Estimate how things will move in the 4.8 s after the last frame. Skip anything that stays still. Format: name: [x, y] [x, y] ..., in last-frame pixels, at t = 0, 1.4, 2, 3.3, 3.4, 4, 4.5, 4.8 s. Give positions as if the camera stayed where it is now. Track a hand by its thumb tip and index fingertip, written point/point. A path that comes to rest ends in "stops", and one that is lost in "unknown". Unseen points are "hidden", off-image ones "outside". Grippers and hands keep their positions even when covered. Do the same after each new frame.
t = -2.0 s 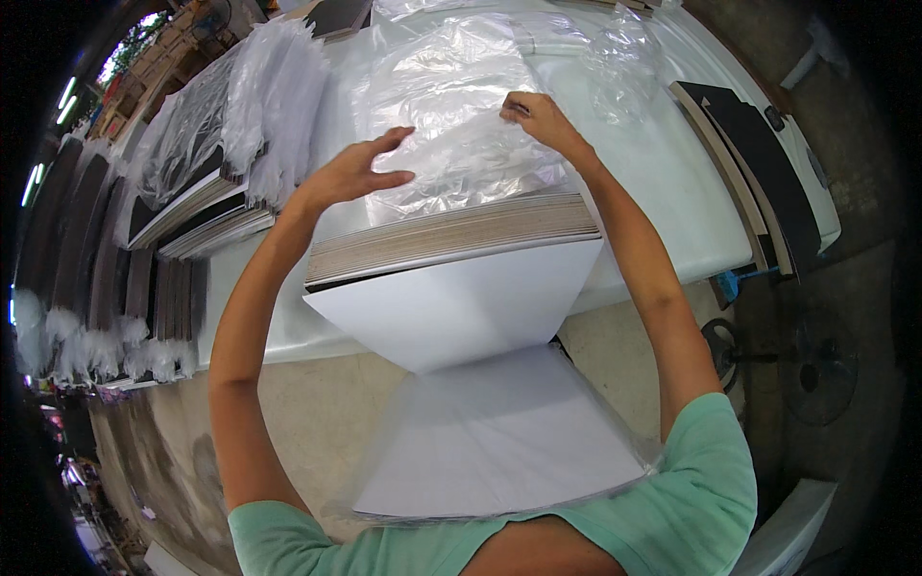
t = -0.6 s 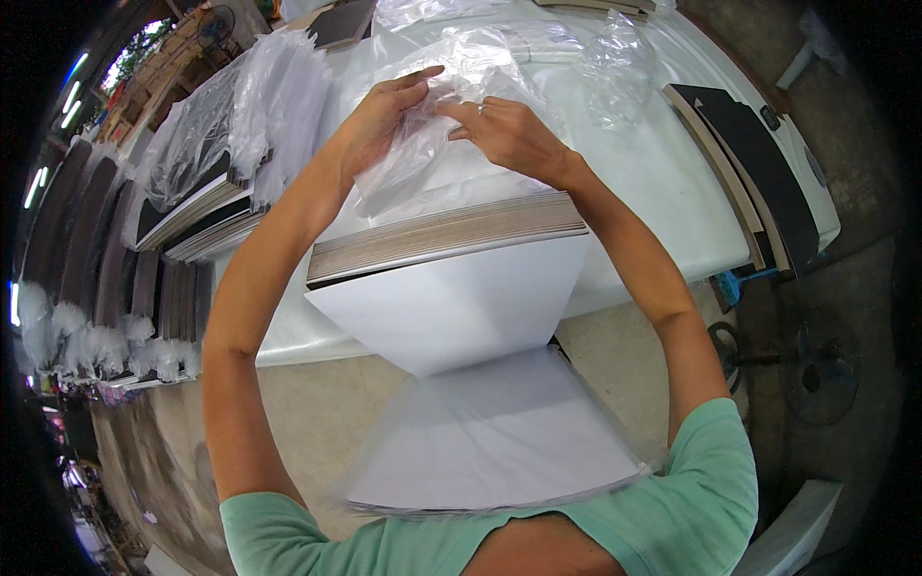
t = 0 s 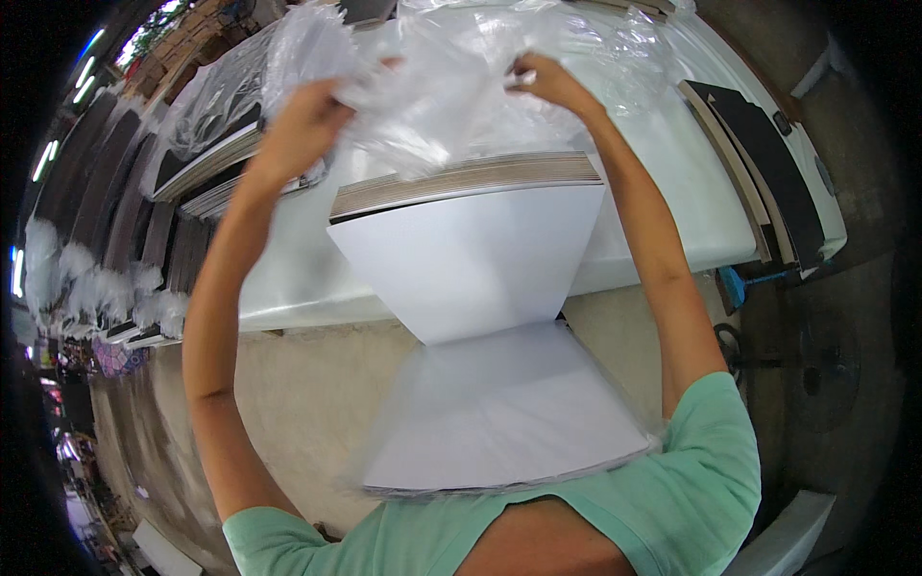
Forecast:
clear plastic bag: [425, 98] [530, 382] [545, 397] [466, 374] [459, 383] [477, 391] [497, 368] [505, 426]
black and white board: [475, 262] [475, 262] [475, 262] [475, 262] [475, 262] [476, 336] [497, 361] [504, 425]
left hand: [338, 93]/[348, 73] [503, 255]/[532, 227] [523, 321]/[552, 312] [352, 304]/[367, 269] [352, 305]/[368, 271] [317, 298]/[311, 240] [391, 340]/[401, 320] [406, 347]/[401, 329]
right hand: [510, 90]/[506, 67] [534, 314]/[530, 291] [571, 338]/[590, 311] [577, 339]/[553, 311] [579, 328]/[558, 295] [613, 292]/[610, 283] [569, 326]/[561, 318] [561, 317]/[563, 313]

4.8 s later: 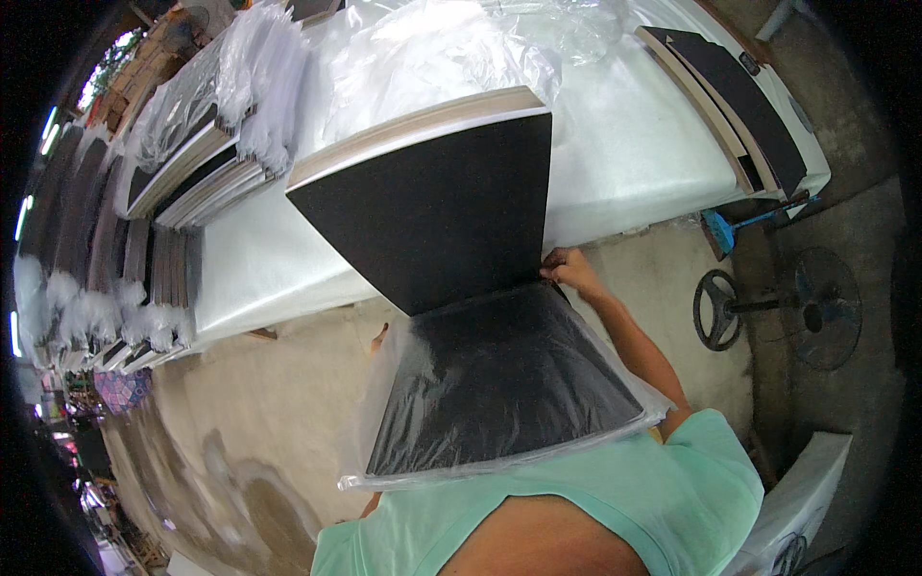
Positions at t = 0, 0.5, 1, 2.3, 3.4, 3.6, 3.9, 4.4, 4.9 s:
clear plastic bag: hidden [463, 72] [426, 51] [479, 49] [482, 53] [467, 54] [491, 47] [443, 38] [400, 64]
left hand: [390, 327]/[384, 311] [274, 183]/[253, 128] [403, 11]/[417, 29] [475, 17]/[460, 52] [434, 20]/[432, 11] [464, 43]/[438, 26] [464, 46]/[412, 18] [368, 40]/[359, 9] [345, 35]/[311, 18]
right hand: [539, 272]/[541, 268] [525, 56]/[539, 48] [408, 27]/outside [480, 1]/outside [480, 7]/outside [474, 51]/[498, 18] [516, 58]/[535, 23] [517, 48]/[555, 16] [431, 66]/[444, 31]

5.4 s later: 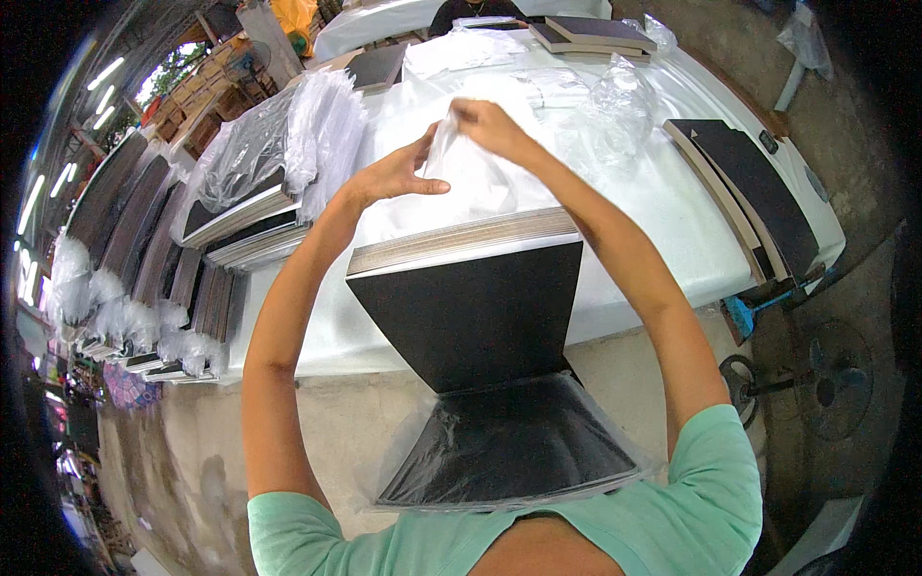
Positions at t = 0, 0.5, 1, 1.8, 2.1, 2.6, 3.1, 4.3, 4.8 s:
clear plastic bag: [461, 170] [422, 101] [515, 271] [535, 353] [517, 375] [503, 411] [516, 420] [507, 416] [470, 415]
black and white board: [475, 314] [475, 314] [475, 314] [475, 314] [475, 314] [475, 314] [475, 314] [475, 314] [477, 382]
left hand: [451, 188]/[440, 129] [364, 58]/[389, 65] [448, 186]/[528, 230] [479, 313]/[510, 314] [487, 333]/[517, 318] [488, 328]/[517, 310] [501, 393]/[491, 363] [366, 377]/[369, 319] [339, 340]/[322, 284]
right hand: [457, 121]/[452, 114] [475, 159]/[480, 122] [619, 173]/[534, 87] [577, 341]/[588, 324] [575, 343]/[591, 299] [519, 368]/[515, 354] [509, 359]/[521, 329] [581, 343]/[571, 326] [594, 321]/[587, 291]

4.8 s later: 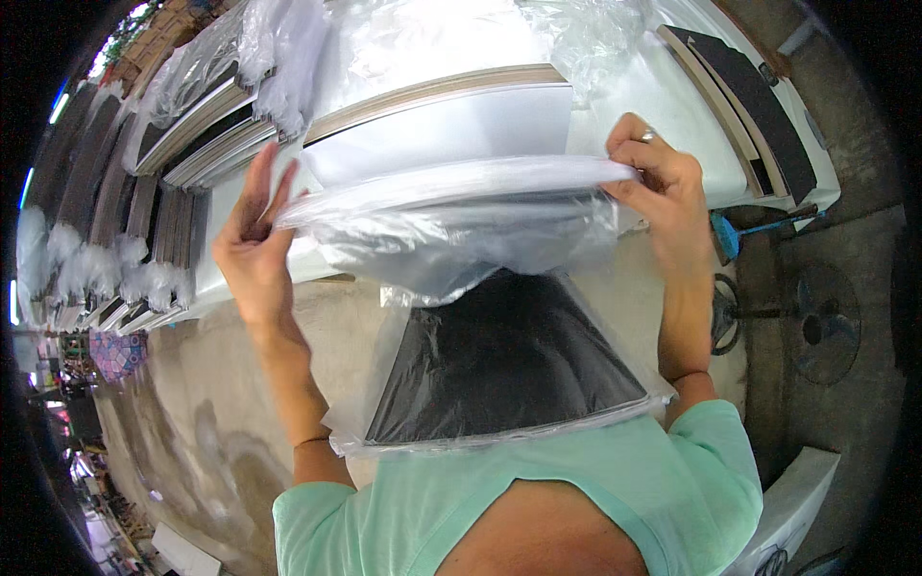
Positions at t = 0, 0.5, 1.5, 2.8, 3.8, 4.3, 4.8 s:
clear plastic bag: [458, 223] [468, 277] [497, 363] stops
black and white board: [461, 238] [467, 280] [500, 365] stops
clear plastic bag: hidden hidden [447, 29] outside [553, 101] [602, 229] [534, 213]
left hand: [298, 219]/[277, 157] [386, 306]/[392, 293] [417, 41]/outside outside [542, 14]/[605, 50] [588, 199]/[609, 182] [541, 180]/[536, 87]
right hand: [596, 183]/[587, 149] [568, 252]/[559, 247] [505, 6]/[518, 5] outside [594, 95]/[593, 42] [599, 185]/[625, 128] [570, 214]/[566, 160]

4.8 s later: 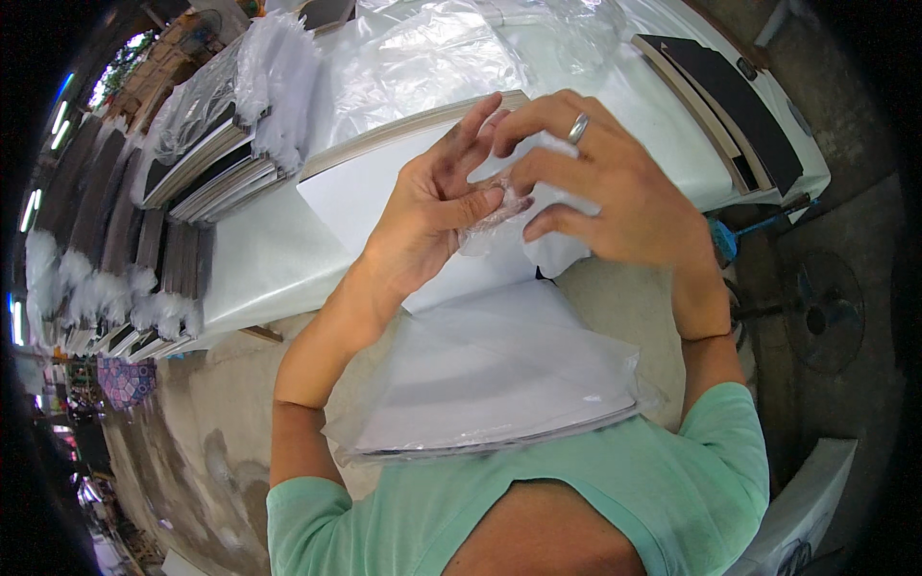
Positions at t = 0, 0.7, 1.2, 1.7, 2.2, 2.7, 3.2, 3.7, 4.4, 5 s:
clear plastic bag: [504, 230] [482, 292] [487, 297] [514, 282] [450, 302] [467, 278] [428, 234] [455, 266] [432, 314] [469, 287]
black and white board: [389, 202] [389, 202] [389, 202] [389, 202] [389, 202] [389, 202] [389, 202] [456, 275] [422, 187] [422, 187]
left hand: [508, 200]/[501, 114] [493, 246]/[499, 185] [492, 254]/[490, 206] [470, 268]/[459, 256] [311, 286]/[318, 253] [336, 289]/[336, 241] [290, 264]/[269, 200] [363, 315]/[357, 279] [271, 256]/[249, 207] [346, 309]/[376, 254]
right hand: [537, 228]/[524, 179] [492, 261]/[496, 242] [483, 248]/[493, 230] [463, 225]/[467, 202] [521, 296]/[492, 307] [589, 225]/[560, 199] [575, 185]/[560, 137] [548, 221]/[537, 216] [616, 199]/[623, 138] [578, 192]/[546, 128]

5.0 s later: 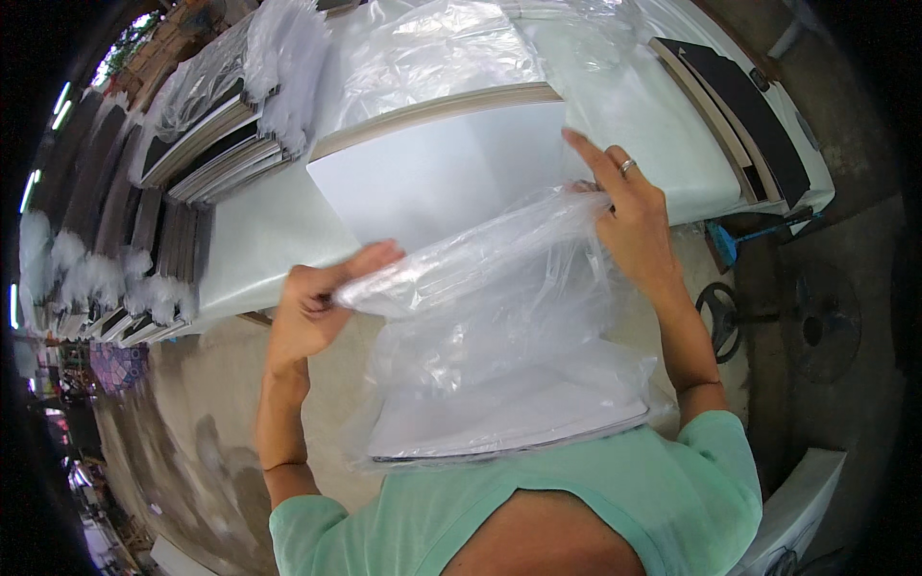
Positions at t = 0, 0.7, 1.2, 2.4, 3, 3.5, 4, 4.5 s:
clear plastic bag: [483, 281] [459, 278] [469, 266] [498, 331] stops
black and white board: [444, 176] [439, 218] [470, 282] [498, 329] stops
clear plastic bag: hidden hidden hidden [455, 64] [472, 63] [482, 67] [506, 32] [460, 28]
left hand: [354, 299]/[389, 243] [295, 271]/[281, 220] [306, 262]/[320, 209] [263, 203]/[249, 163] [444, 58]/[437, 38] [485, 37]/[470, 10] outside/[485, 9] outside
right hand: [599, 189]/[574, 123] [617, 228]/[604, 154] [606, 219]/[589, 194] [571, 119]/[549, 108] [574, 115]/[560, 104] [573, 102]/[551, 89] outside outside

